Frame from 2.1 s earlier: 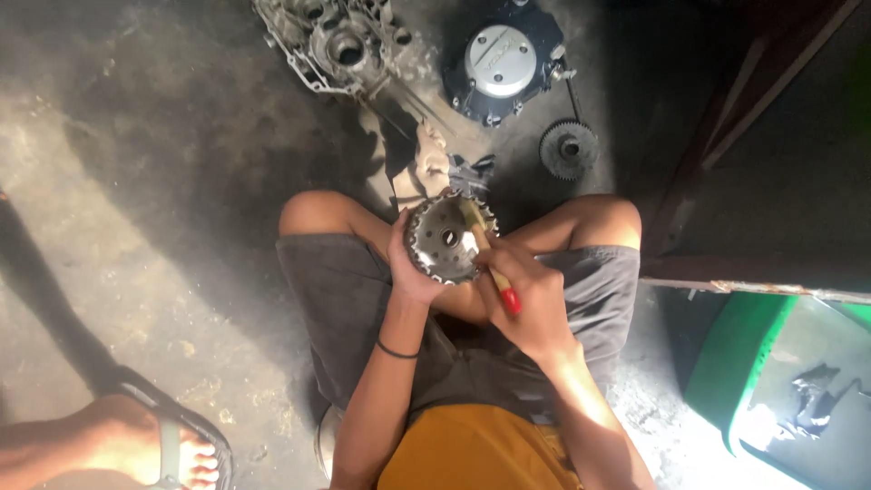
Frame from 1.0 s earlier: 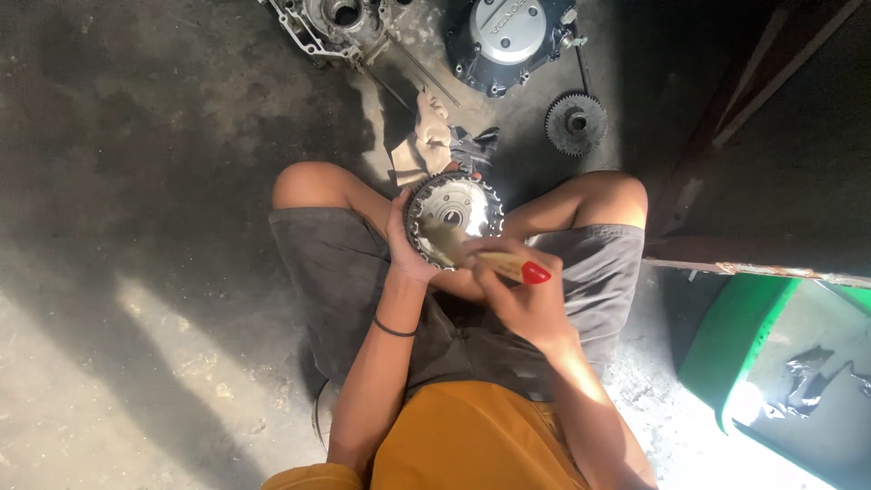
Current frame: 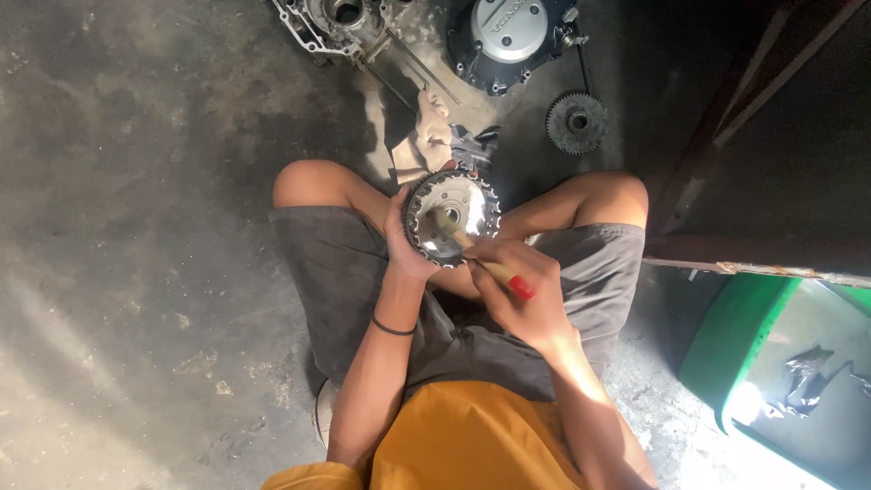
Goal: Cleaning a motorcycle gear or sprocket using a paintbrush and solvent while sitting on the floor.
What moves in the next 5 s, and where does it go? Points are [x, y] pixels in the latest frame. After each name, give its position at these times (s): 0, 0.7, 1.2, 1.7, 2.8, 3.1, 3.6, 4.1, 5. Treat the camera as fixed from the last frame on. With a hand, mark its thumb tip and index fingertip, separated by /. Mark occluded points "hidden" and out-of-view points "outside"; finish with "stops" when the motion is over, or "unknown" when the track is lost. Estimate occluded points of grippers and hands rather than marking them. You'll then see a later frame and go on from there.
wooden paintbrush with red tip: [479, 253] [492, 244] [487, 246] [483, 253] [477, 243] [477, 270] [489, 245] [493, 269] [500, 237]
right hand: [474, 265]/[468, 260] [478, 246]/[481, 235] [472, 253]/[477, 238] [468, 265]/[466, 251] [476, 256]/[459, 257] [483, 286]/[467, 287] [486, 251]/[467, 244] [492, 274]/[480, 274] [498, 249]/[478, 231]

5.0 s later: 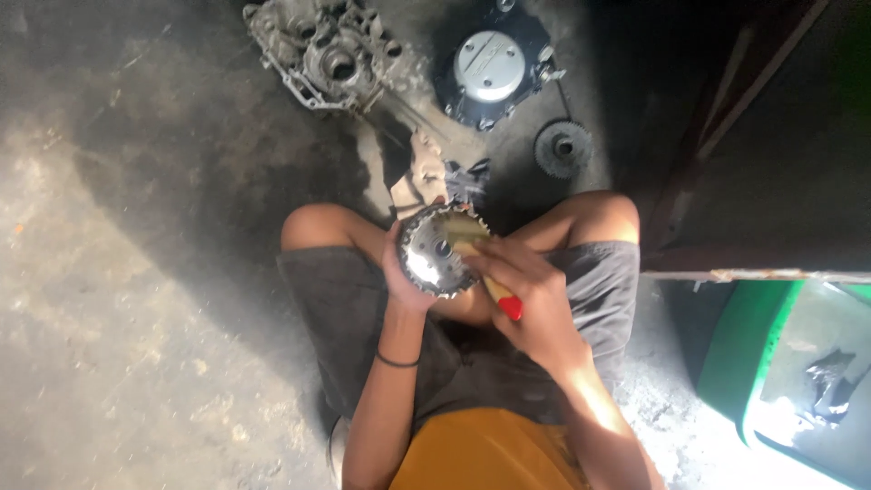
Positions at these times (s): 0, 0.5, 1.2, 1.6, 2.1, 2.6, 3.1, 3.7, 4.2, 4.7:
wooden paintbrush with red tip: [485, 267] [481, 267] [476, 264] [474, 266] [462, 292] [463, 297] [468, 288] [471, 272] [477, 263] [467, 276]
right hand: [484, 278]/[463, 262] [470, 274]/[460, 260] [469, 276]/[463, 265] [468, 277]/[460, 265] [453, 296]/[445, 285] [452, 300]/[441, 293] [459, 291]/[449, 284] [462, 279]/[458, 274] [462, 269]/[457, 260] [454, 280]/[449, 274]

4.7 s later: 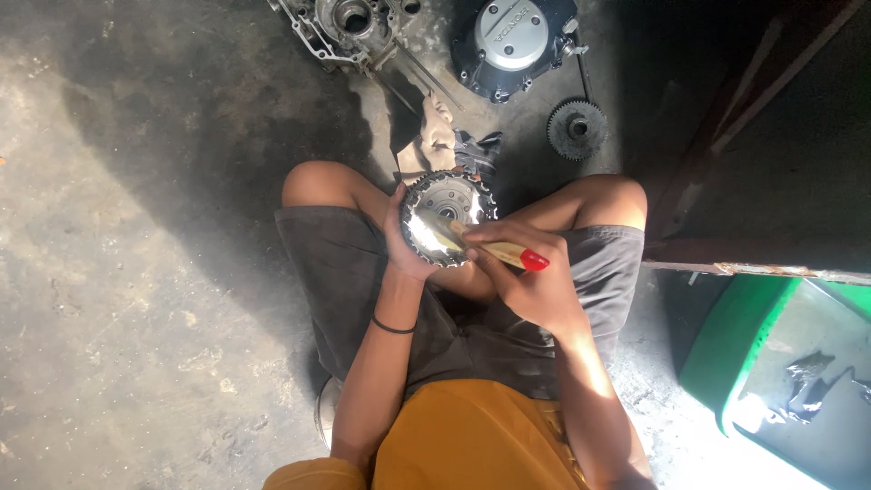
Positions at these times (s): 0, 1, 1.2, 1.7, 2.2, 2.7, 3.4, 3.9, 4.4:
round toothed metal clutch basket: [448, 218] [447, 218] [447, 216] [469, 208] stops
wooden paintbrush with red tip: [485, 245] [506, 229] [493, 248] [522, 224] [529, 222] [509, 225] [507, 223] [496, 228] [517, 229]
left hand: [396, 184]/[438, 174] [399, 180]/[445, 169] [397, 183]/[440, 171] [429, 183]/[449, 172] [446, 188]/[441, 186] [437, 182]/[437, 183] stops
right hand: [470, 249]/[466, 242] [491, 231]/[490, 220] [476, 250]/[479, 239] [531, 214]/[523, 197] [518, 214]/[523, 209] [507, 219]/[516, 215] [498, 218]/[505, 209] [485, 227]/[494, 216] [501, 227]/[504, 216]

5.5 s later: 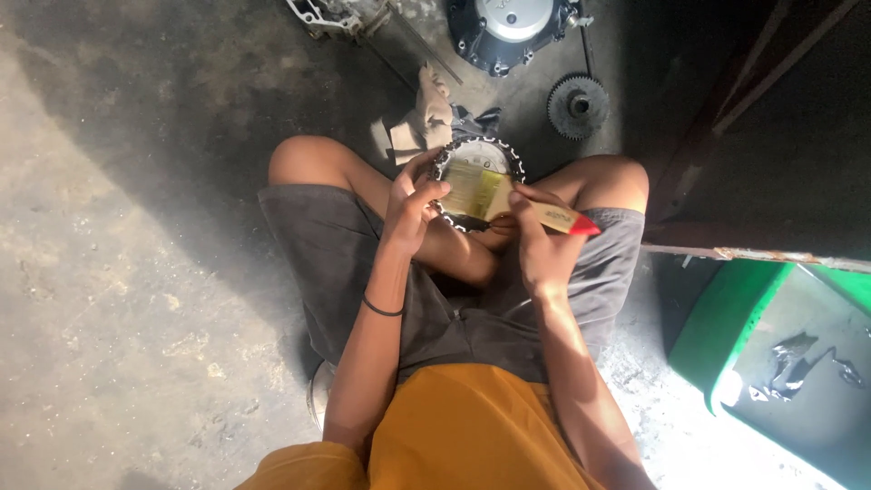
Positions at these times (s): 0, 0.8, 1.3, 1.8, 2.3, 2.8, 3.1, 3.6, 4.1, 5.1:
wooden paintbrush with red tip: [519, 203] [509, 199] [498, 207] [500, 208] [507, 203] [494, 215] [493, 219] [498, 221] [508, 217] [505, 210]
left hand: [448, 185]/[443, 157] [438, 206]/[439, 150] [434, 208]/[440, 149] [436, 202]/[437, 149] [438, 207]/[432, 159] [440, 213]/[430, 157] [441, 213]/[431, 157] [440, 213]/[432, 156] [439, 214]/[434, 157] [449, 216]/[432, 161]
right hand: [511, 197]/[520, 185] [494, 208]/[506, 196] [480, 212]/[489, 195] [477, 208]/[490, 193] [480, 202]/[491, 192] [472, 216]/[481, 202] [473, 227]/[477, 215] [481, 225]/[486, 214] [487, 218]/[492, 203] [489, 216]/[501, 220]

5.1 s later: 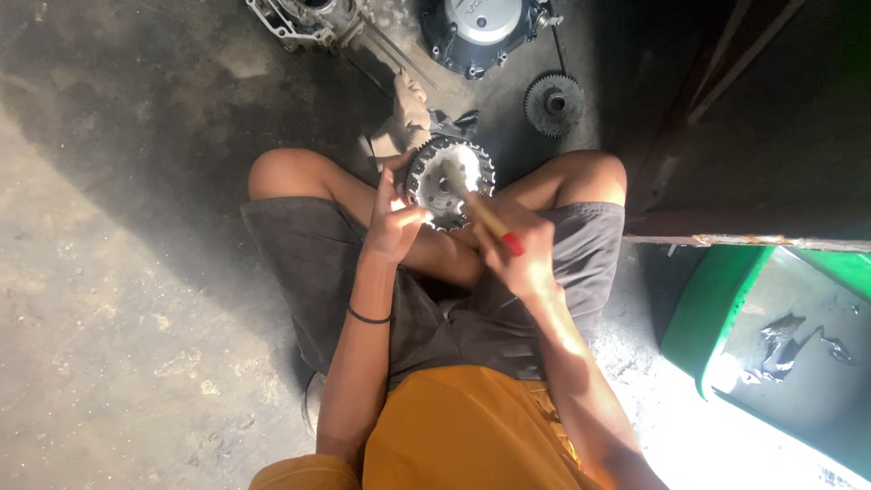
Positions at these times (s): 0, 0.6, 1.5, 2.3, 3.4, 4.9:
wooden paintbrush with red tip: [483, 210] [498, 203] [515, 200] [504, 211] [493, 216] [486, 212]
left hand: [432, 219]/[412, 165] [437, 221]/[416, 161] [427, 214]/[409, 162] [430, 207]/[410, 164] [413, 183]/[421, 157] [404, 184]/[414, 161]
right hand: [468, 217]/[479, 220] [483, 207]/[485, 190] [493, 196]/[501, 187] [473, 206]/[484, 198] [468, 219]/[469, 202] [468, 213]/[468, 191]

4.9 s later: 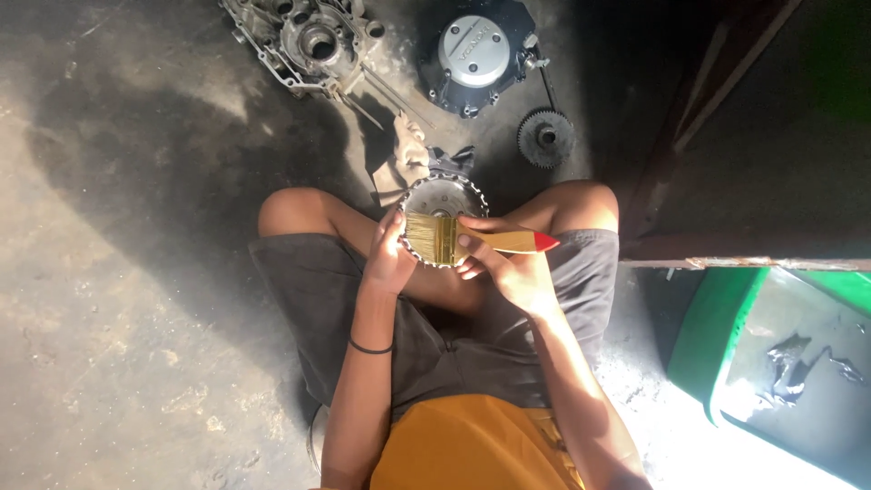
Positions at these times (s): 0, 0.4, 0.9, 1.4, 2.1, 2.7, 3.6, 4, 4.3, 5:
wooden paintbrush with red tip: [479, 241] [489, 228] [468, 248] [475, 237] [461, 235] [485, 222] [501, 219] [475, 238] [470, 251] [475, 246]
left hand: [403, 216]/[412, 194] [413, 217]/[421, 195] [411, 214]/[422, 193] [411, 214]/[418, 190] [422, 233]/[416, 204] [413, 224]/[404, 199] [415, 218]/[411, 200] [416, 214]/[413, 198] [410, 212]/[407, 196] [431, 231]/[424, 185]
right hand: [462, 242]/[462, 221] [467, 229]/[473, 201] [459, 243]/[452, 225] [462, 233]/[460, 213] [452, 235]/[446, 214] [471, 226]/[473, 210] [485, 219]/[495, 197] [453, 239]/[466, 215] [454, 263]/[450, 234] [463, 243]/[451, 227]

